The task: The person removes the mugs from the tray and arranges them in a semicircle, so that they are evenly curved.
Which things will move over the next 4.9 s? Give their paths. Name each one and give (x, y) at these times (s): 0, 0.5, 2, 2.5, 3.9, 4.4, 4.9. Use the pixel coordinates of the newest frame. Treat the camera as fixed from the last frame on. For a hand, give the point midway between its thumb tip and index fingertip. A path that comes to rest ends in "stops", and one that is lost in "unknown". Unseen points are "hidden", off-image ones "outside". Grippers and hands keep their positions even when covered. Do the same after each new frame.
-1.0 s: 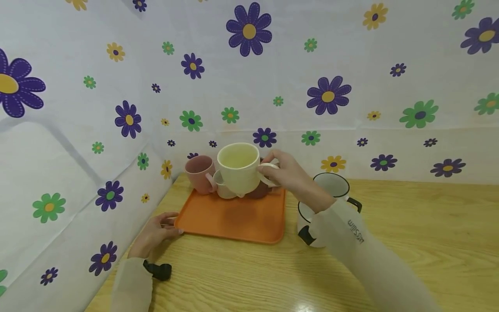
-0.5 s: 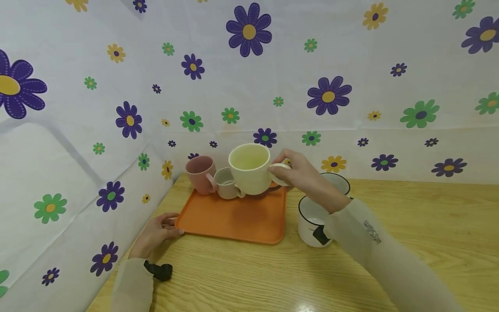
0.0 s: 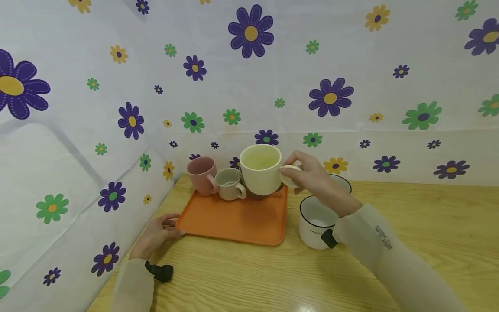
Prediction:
large pale yellow mug: (261, 170) (272, 170) (309, 159) (325, 159) (354, 156) (360, 159) (364, 165)
right hand: (283, 169) (293, 170) (329, 160) (343, 159) (371, 160) (377, 164) (379, 171)

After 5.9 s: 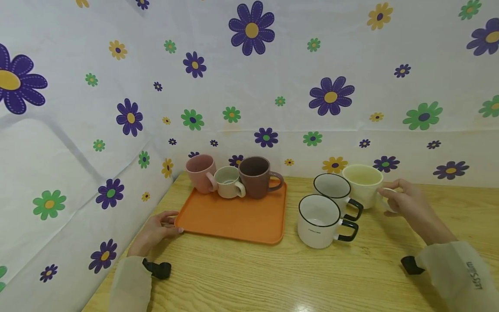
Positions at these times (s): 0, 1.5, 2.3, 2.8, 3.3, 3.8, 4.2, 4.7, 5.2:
right hand: (375, 188) (371, 192) (379, 175) (361, 155) (338, 146) (314, 147) (299, 150) (287, 153) (278, 159)

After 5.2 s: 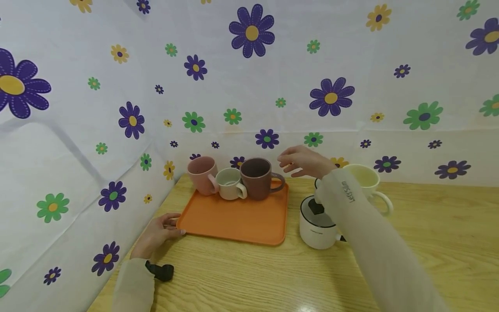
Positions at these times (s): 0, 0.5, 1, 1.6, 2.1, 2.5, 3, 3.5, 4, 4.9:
dark brown mug: (257, 179) (257, 179) (258, 178) (262, 176) (268, 159) (274, 155) (289, 154) (310, 153) (326, 152) (347, 154)
right hand: (279, 160) (280, 171) (277, 175) (277, 172) (285, 153) (292, 150) (306, 149) (328, 148) (343, 149) (366, 153)

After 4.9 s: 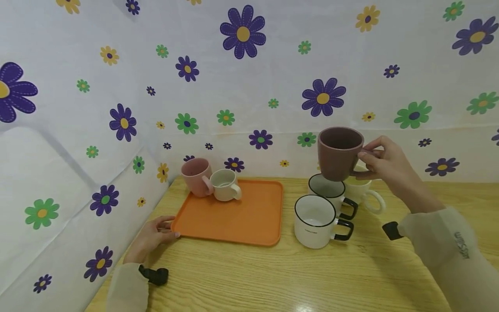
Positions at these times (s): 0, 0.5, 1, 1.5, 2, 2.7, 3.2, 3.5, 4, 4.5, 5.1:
dark brown mug: (339, 153) (353, 155) (360, 157) (373, 158) (386, 160) (398, 164) (393, 175) (389, 180) stops
right hand: (358, 152) (370, 155) (380, 156) (393, 157) (407, 160) (418, 165) (407, 176) (401, 181) (398, 187) stops

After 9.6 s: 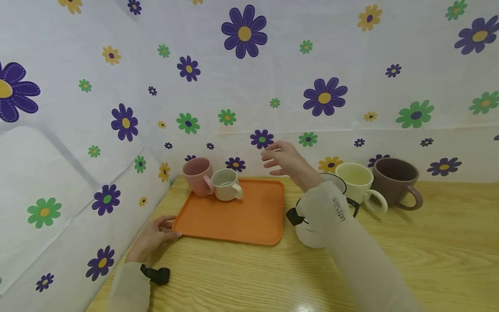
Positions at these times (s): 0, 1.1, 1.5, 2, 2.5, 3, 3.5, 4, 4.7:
small light gray mug: (225, 185) (225, 185) (225, 185) (225, 184) (229, 186) (229, 189) (232, 185) (237, 181) (256, 170)
right hand: (265, 152) (242, 172) (242, 177) (237, 183) (240, 186) (239, 187) (245, 184) (251, 179) (272, 167)

